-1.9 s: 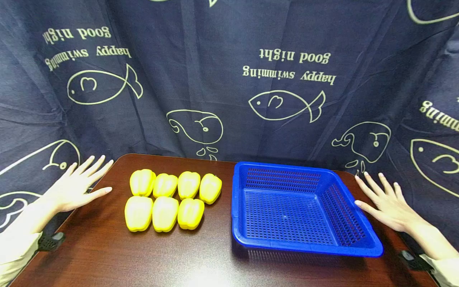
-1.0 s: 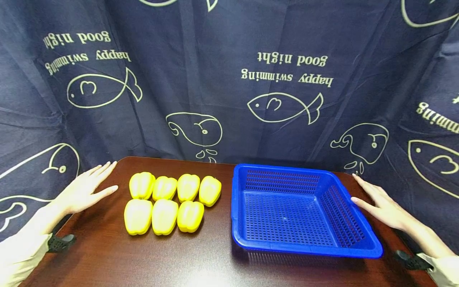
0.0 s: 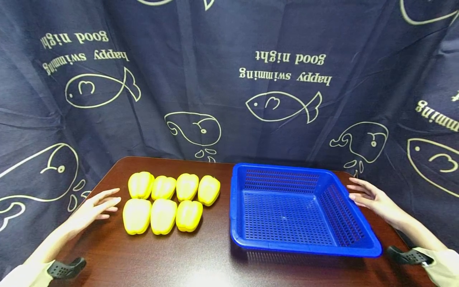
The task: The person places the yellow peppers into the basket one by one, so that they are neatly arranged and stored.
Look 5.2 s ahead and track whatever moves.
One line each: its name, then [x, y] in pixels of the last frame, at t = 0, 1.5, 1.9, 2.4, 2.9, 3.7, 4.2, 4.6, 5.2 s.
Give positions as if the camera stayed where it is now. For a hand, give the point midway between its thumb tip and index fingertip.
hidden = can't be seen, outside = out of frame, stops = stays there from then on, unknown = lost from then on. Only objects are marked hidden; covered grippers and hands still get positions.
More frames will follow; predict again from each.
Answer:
yellow bell pepper: [137, 217] [138, 217] [137, 217] [133, 214] [133, 208] [156, 196] [173, 191] [187, 189] [208, 187]
left hand: [117, 196] [131, 208] [132, 209] [125, 205] [124, 200] [151, 187] [168, 182] [181, 180] [202, 177]

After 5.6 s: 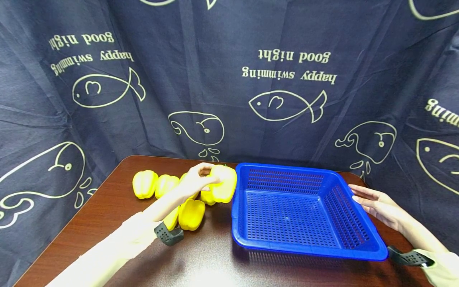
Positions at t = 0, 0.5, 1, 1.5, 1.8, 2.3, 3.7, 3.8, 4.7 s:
yellow bell pepper: [223, 184] [239, 183] [255, 180] [273, 177] [283, 180] [293, 188] [308, 196] [309, 198] [312, 200]
left hand: [218, 174] [235, 174] [252, 170] [271, 168] [281, 170] [292, 180] [307, 190] [308, 191] [311, 195]

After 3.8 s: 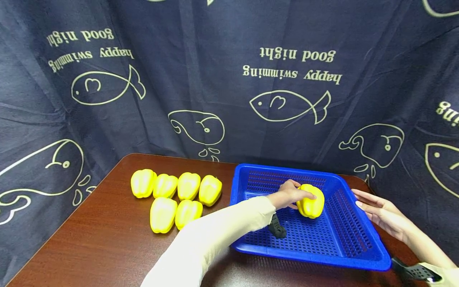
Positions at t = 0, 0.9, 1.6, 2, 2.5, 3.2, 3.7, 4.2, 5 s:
yellow bell pepper: [311, 202] [314, 204] [319, 204] stops
left hand: [309, 195] [312, 198] [315, 200] [318, 201] [315, 195] [308, 180] [293, 169] [273, 166] [233, 164]

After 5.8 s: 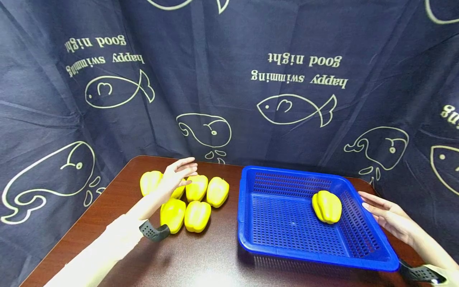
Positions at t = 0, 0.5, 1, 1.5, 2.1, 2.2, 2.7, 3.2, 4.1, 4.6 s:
left hand: [193, 164] [172, 166] [152, 167] [138, 168] [140, 172] [142, 173] [145, 176] [148, 179] [149, 181] [145, 181]

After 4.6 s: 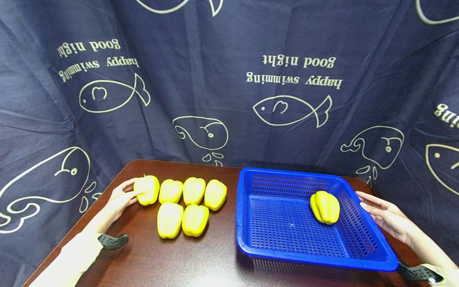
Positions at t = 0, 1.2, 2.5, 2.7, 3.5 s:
yellow bell pepper: [146, 191] [153, 179] [201, 182] [207, 182] [239, 183]
left hand: [141, 185] [144, 174] [195, 174] [200, 174] [233, 176]

